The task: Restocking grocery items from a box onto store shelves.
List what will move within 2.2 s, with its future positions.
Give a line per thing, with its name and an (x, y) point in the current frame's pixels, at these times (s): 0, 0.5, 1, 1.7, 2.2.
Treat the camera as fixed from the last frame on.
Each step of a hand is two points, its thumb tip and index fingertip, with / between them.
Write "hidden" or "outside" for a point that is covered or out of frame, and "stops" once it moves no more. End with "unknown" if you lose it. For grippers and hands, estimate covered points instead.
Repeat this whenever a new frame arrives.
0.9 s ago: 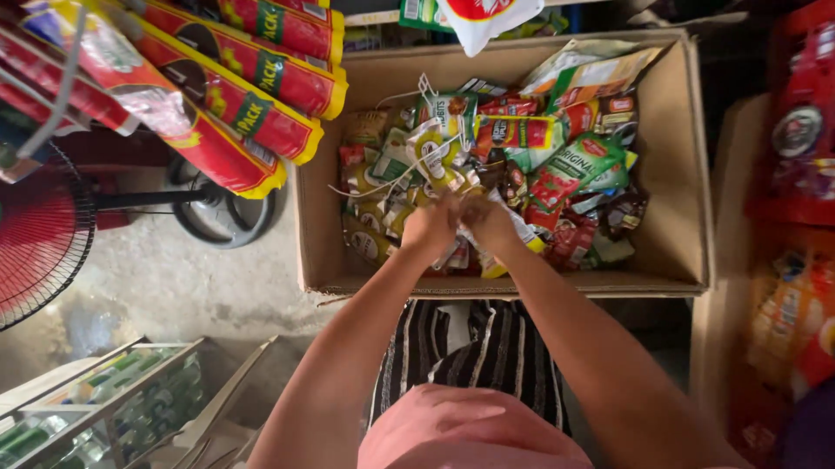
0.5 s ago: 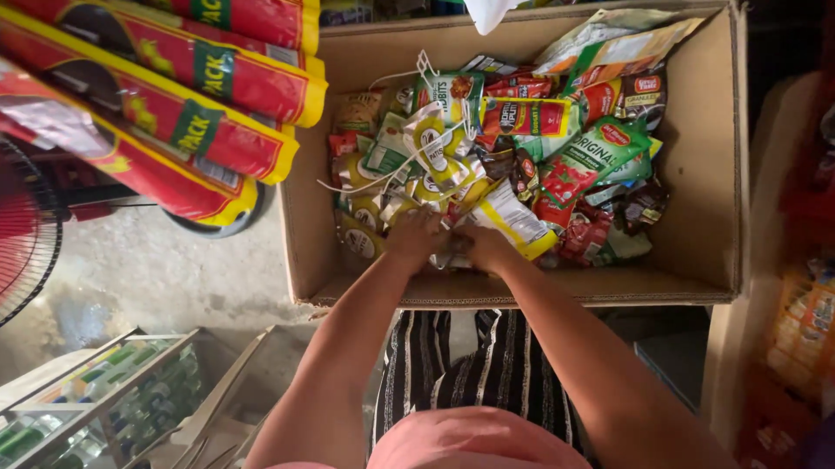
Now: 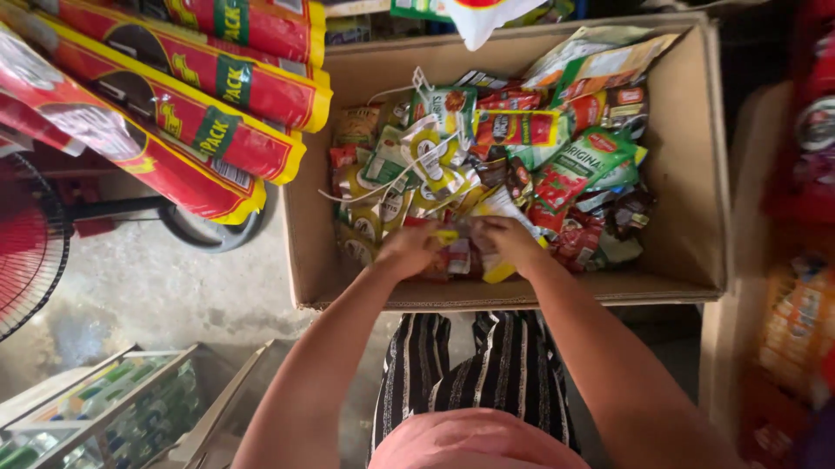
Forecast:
yellow patis fish sauce sachet: (451, 238) (474, 207) (543, 183) hidden hidden
left hand: (438, 243)/(437, 223) (457, 211)/(459, 213) (542, 242)/(522, 155) unknown
right hand: (479, 228)/(469, 221) (499, 192)/(494, 179) (566, 203)/(564, 168) unknown

